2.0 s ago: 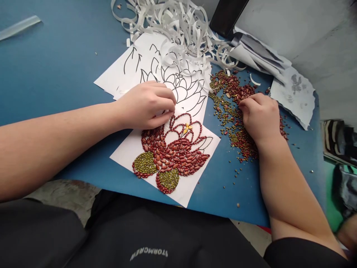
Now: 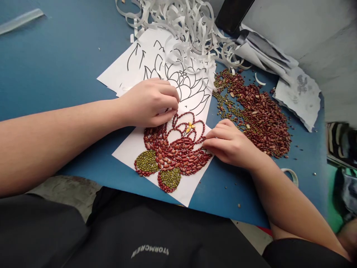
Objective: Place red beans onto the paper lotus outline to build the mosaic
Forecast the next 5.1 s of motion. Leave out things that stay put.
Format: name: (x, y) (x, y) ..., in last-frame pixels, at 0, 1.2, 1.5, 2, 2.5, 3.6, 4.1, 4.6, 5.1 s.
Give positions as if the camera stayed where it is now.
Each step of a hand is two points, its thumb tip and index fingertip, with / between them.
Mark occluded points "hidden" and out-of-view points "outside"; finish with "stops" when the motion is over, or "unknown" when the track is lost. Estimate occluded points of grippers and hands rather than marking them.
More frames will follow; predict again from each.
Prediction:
small red bean: hidden hidden (241, 111) (245, 109) (204, 140) hidden hidden hidden hidden
small red bean: hidden hidden hidden hidden hidden (228, 116) (221, 128) (223, 125) (225, 117)
right hand: (204, 146)/(204, 147) (245, 114)/(242, 114) (244, 111)/(240, 114) (245, 110)/(243, 111) (209, 140)/(207, 145) (232, 120)/(225, 120) (226, 130)/(221, 131) (226, 126)/(223, 126) (233, 116)/(225, 119)

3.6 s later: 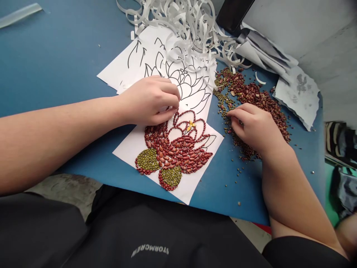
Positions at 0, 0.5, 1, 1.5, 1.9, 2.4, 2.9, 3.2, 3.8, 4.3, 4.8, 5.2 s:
small red bean: (228, 115) (222, 127) (224, 124) (226, 115) (230, 117) (228, 122) (250, 162) (259, 178) (284, 195) (284, 143) (224, 128) (210, 138)
left hand: (175, 110)/(175, 115) (175, 110)/(174, 113) (175, 111)/(173, 114) (175, 110)/(174, 113) (175, 110)/(174, 114) (177, 112)/(176, 116) (232, 157)/(252, 160) (255, 179)/(285, 191) (275, 192)/(323, 220) (240, 115)/(253, 117) (211, 71)/(216, 70) (175, 87)/(176, 91)
right hand: (233, 118)/(225, 119) (226, 128)/(222, 129) (227, 125)/(223, 125) (234, 115)/(225, 118) (231, 118)/(229, 116) (229, 121)/(229, 121) (248, 164)/(266, 162) (256, 185)/(268, 176) (280, 211)/(289, 193) (285, 150)/(296, 140) (227, 128)/(223, 132) (211, 138)/(210, 141)

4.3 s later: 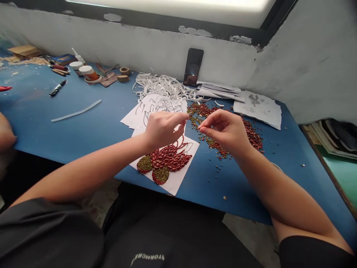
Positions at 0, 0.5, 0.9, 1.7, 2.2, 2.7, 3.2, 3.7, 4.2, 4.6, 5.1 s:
small red bean: (199, 129) (192, 135) (187, 144) (184, 147) (186, 146) (185, 146) hidden hidden hidden hidden hidden
small red bean: hidden hidden hidden hidden hidden hidden hidden (212, 122) (212, 121) (188, 140) (187, 143)
left hand: (182, 122)/(188, 122) (177, 107)/(181, 106) (159, 118)/(161, 120) (161, 121)/(162, 123) stops
right hand: (198, 131)/(206, 127) (194, 135)/(193, 137) (188, 144)/(187, 146) (186, 147)/(185, 148) (188, 145)/(186, 147) (188, 145)/(186, 148) (210, 124)/(209, 125) (213, 123)/(212, 124) (212, 122)/(211, 122) (191, 140)/(189, 143) (188, 143)/(189, 146)

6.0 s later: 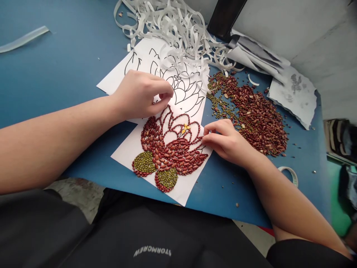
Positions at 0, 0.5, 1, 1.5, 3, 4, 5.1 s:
small red bean: hidden hidden hidden (239, 119) (204, 139) hidden hidden
small red bean: hidden hidden hidden hidden hidden (242, 122) (210, 135)
right hand: (205, 140)/(203, 143) (204, 138)/(201, 144) (246, 118)/(246, 120) (239, 119)/(239, 122) (209, 138)/(204, 141) (245, 122)/(240, 125) (215, 135)/(209, 138)

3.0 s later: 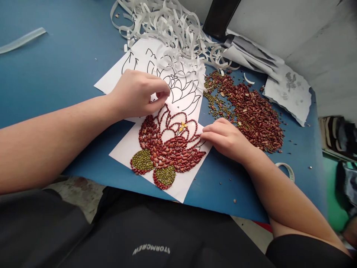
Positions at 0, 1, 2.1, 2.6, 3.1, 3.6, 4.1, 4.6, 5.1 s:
small red bean: hidden (238, 120) (207, 133) (205, 135) (202, 137) stops
right hand: (206, 135)/(201, 139) (241, 120)/(237, 123) (212, 132)/(206, 135) (210, 134)/(205, 138) (209, 141)/(203, 142) (209, 141)/(204, 141) (211, 141)/(204, 141) (207, 144)/(201, 141) (207, 143)/(202, 142)

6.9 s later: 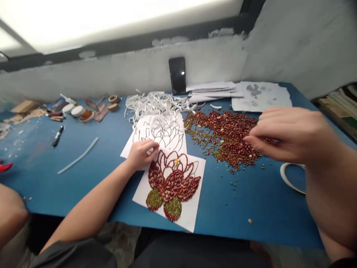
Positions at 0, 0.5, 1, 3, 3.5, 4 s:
left hand: (158, 148)/(159, 150) (150, 148)/(153, 152) (162, 155)/(160, 154) unknown
right hand: (245, 137)/(259, 144) (226, 138)/(233, 145) (250, 205)/(245, 206) unknown

